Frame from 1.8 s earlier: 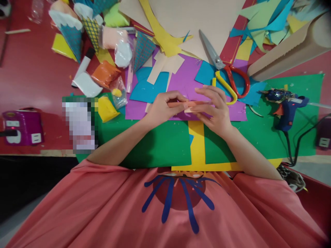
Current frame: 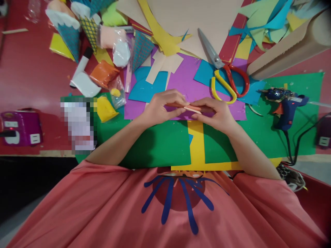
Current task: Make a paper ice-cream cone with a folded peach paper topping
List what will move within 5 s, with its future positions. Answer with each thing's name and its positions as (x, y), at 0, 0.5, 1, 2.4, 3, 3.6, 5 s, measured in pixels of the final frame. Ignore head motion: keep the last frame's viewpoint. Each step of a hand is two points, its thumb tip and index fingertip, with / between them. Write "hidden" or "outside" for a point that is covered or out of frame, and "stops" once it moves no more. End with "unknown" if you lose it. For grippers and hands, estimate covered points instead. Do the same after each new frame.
folded peach paper topping: (192, 110) (190, 110) (190, 112) (191, 112) (194, 117) (192, 106) (191, 109)
salmon-orange marker pen: (189, 107) (185, 108) (186, 113) (186, 113) (187, 120) (196, 104) (193, 107)
left hand: (188, 111)/(185, 109) (191, 112)/(185, 111) (190, 115)/(186, 117) (186, 118)/(186, 119) (190, 122)/(185, 124) (185, 112)/(188, 113) (190, 110)/(186, 111)
right hand: (191, 117)/(188, 107) (191, 111)/(190, 111) (190, 115)/(192, 113) (192, 114)/(192, 112) (191, 120)/(197, 120) (198, 104)/(195, 100) (191, 111)/(194, 106)

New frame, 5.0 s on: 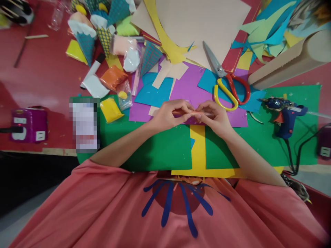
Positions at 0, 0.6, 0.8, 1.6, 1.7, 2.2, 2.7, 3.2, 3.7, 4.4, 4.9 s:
salmon-orange marker pen: (195, 112) (194, 115) (194, 114) (197, 111) (198, 111) (205, 105) (199, 83) stops
left hand: (193, 115)/(188, 116) (192, 117)/(186, 120) (192, 116)/(186, 121) (191, 114)/(187, 115) (190, 114)/(186, 115) (187, 111)/(182, 110) (189, 111)/(183, 114) (190, 119)/(189, 121) (192, 118)/(192, 102) (193, 120)/(197, 112) (195, 117)/(193, 114)
right hand: (194, 115)/(197, 112) (194, 117)/(197, 117) (195, 117)/(198, 116) (196, 117)/(193, 110) (196, 118)/(193, 110) (224, 96)/(223, 99) (220, 97)/(216, 86) (198, 112)/(197, 111) (199, 111)/(201, 110) (199, 114)/(197, 114) (195, 115)/(197, 116)

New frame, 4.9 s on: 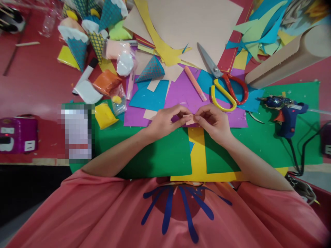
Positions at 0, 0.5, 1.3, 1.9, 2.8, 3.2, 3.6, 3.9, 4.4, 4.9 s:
left hand: (193, 119)/(191, 116) (192, 112)/(186, 113) (189, 116)/(188, 116) (192, 117)/(183, 112) (192, 115)/(187, 112) (189, 114)/(187, 113) (193, 119)/(187, 113) (191, 124)/(185, 118) (194, 123)/(183, 116) (191, 122)/(186, 121)
right hand: (193, 117)/(195, 118) (190, 124)/(188, 123) (190, 124)/(190, 124) (191, 122)/(191, 124) (192, 122)/(192, 124) (191, 122)/(191, 123) (192, 121)/(193, 124) (192, 125)/(191, 126) (193, 124)/(189, 123) (192, 122)/(194, 123)

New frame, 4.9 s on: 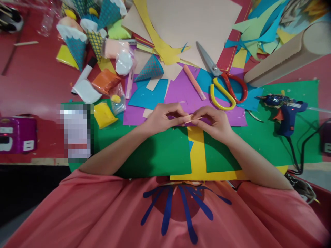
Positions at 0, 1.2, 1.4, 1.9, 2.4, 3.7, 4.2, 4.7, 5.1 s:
folded peach paper topping: (189, 120) (191, 113) (190, 115) (190, 116) (192, 110) (190, 113) (190, 112) (189, 113) (188, 115)
left hand: (191, 120)/(185, 120) (190, 117)/(190, 118) (190, 117)/(188, 120) (189, 118)/(187, 122) (191, 117)/(190, 103) (193, 123)/(192, 109) (194, 118)/(192, 111) (190, 116)/(189, 113) (190, 117)/(189, 116)
right hand: (192, 121)/(193, 122) (191, 117)/(194, 112) (191, 117)/(194, 116) (190, 118)/(193, 119) (194, 112)/(196, 108) (197, 110)/(196, 107) (196, 111)/(195, 106) (195, 113)/(194, 115) (196, 118)/(190, 118)

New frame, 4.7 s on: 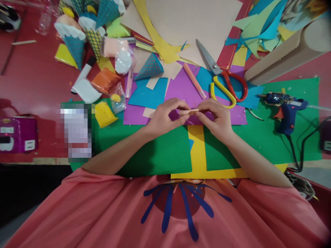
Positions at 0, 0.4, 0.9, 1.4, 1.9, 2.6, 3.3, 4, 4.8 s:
left hand: (190, 114)/(189, 112) (191, 116)/(189, 115) (191, 116)/(189, 113) (191, 114)/(189, 100) (191, 111)/(184, 106) (192, 115)/(182, 109) (185, 105)/(185, 101) (190, 116)/(190, 106) (191, 117)/(192, 110)
right hand: (195, 112)/(194, 113) (196, 117)/(190, 117) (197, 121)/(190, 119) (198, 122)/(190, 119) (195, 119)/(187, 112) (191, 117)/(193, 122) (197, 108)/(196, 114) (198, 108)/(197, 105) (195, 114)/(195, 108)

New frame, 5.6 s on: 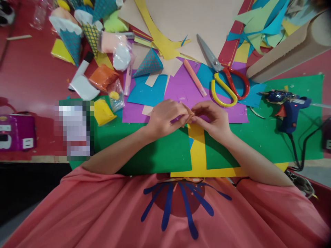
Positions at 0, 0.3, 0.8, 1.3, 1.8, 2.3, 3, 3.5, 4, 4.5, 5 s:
folded peach paper topping: (190, 114) (190, 114) (188, 118) (186, 129) (192, 124) (195, 117) (193, 117) (193, 119) (190, 119) (191, 121) (191, 122)
left hand: (189, 116)/(188, 116) (190, 114)/(189, 114) (190, 117)/(189, 117) (196, 123)/(184, 122) (193, 122)/(180, 121) (193, 117)/(186, 117) (190, 117)/(190, 117) (190, 119)/(190, 116) (188, 119)/(189, 119) (188, 122)/(190, 123) (189, 122)/(190, 123)
right hand: (190, 119)/(190, 112) (192, 115)/(190, 117) (191, 118)/(190, 120) (193, 127)/(191, 126) (201, 120)/(198, 119) (200, 112)/(197, 111) (193, 123)/(192, 119) (194, 118)/(191, 118) (195, 121)/(191, 120) (194, 125)/(191, 124) (193, 126)/(191, 125)

